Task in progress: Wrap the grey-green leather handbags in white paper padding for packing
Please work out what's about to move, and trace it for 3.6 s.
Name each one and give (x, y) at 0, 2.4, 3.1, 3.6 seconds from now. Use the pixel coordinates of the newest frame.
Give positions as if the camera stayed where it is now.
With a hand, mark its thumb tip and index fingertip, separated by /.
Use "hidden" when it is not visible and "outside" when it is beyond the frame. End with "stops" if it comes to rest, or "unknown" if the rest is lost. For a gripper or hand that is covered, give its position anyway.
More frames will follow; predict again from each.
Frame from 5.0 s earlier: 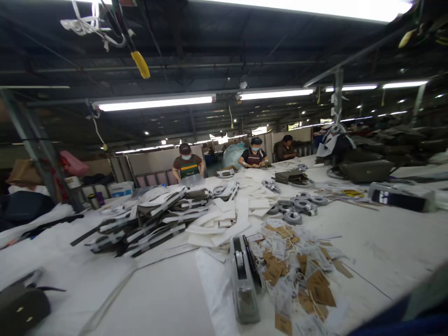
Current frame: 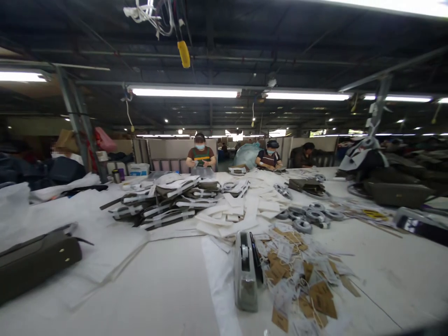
grey-green leather handbag: (35, 263) outside (129, 302) (140, 313)

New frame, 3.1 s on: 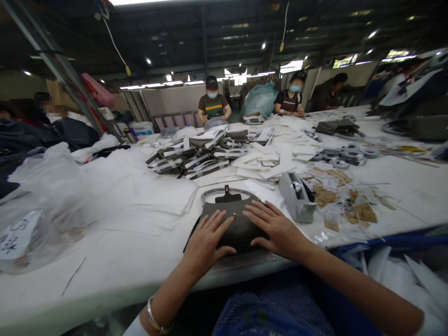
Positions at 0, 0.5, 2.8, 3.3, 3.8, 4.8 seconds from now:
left hand: (232, 249)/(232, 220) (227, 256)/(234, 237) (234, 254)/(235, 240) (234, 254)/(234, 235) (236, 258)/(239, 252) (232, 234)/(230, 214)
right hand: (252, 241)/(242, 214) (254, 251)/(238, 229) (244, 230)/(250, 228) (241, 242)/(225, 225) (240, 242)/(225, 226) (242, 237)/(233, 230)

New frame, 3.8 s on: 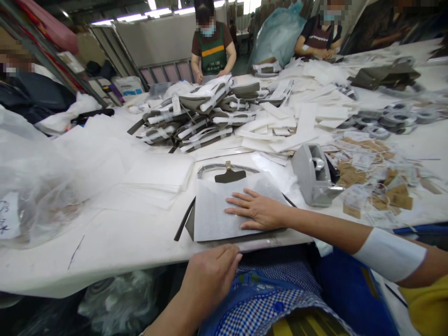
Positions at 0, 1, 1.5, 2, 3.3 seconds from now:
left hand: (237, 254)/(242, 246) (235, 220)/(232, 198) (234, 220)/(235, 201) (235, 220)/(235, 204) (226, 228)/(232, 215)
right hand: (243, 229)/(226, 211) (246, 224)/(236, 216) (246, 224)/(237, 220) (244, 220)/(234, 214) (241, 225)/(230, 206)

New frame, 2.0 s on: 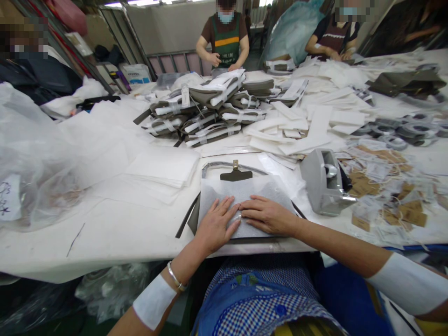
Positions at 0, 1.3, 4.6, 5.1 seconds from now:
thin white paper sheet: (238, 205) (240, 208) hidden (246, 216)
left hand: (239, 222)/(240, 206) (229, 229)/(236, 217) unknown
right hand: (249, 223)/(238, 216) (245, 228)/(234, 207) unknown

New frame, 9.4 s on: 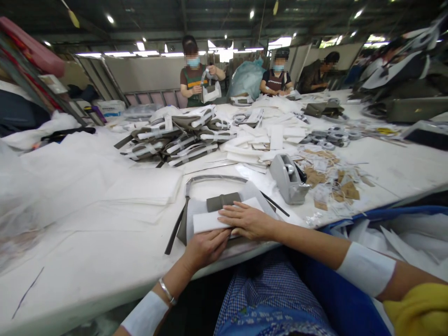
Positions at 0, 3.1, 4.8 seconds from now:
left hand: (224, 241)/(232, 234) (227, 227)/(234, 211) (236, 229)/(248, 214)
right hand: (232, 234)/(219, 220) outside/(282, 300) (275, 231)/(264, 224)

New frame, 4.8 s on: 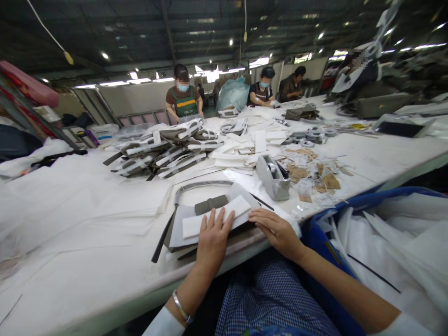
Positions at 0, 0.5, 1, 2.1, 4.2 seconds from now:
grey-green leather handbag: (214, 222) (219, 210) (216, 220) (201, 209) (206, 227)
thin white paper sheet: (214, 213) hidden hidden (192, 200) (208, 215)
white rectangular padding piece: (216, 217) hidden hidden (190, 206) (212, 221)
long white paper strip: hidden hidden hidden (246, 214) (249, 250)
right hand: (256, 226)/(246, 221) (256, 220)/(256, 216) (247, 211)/(246, 208) (251, 206)/(246, 206) (212, 187)/(218, 187)

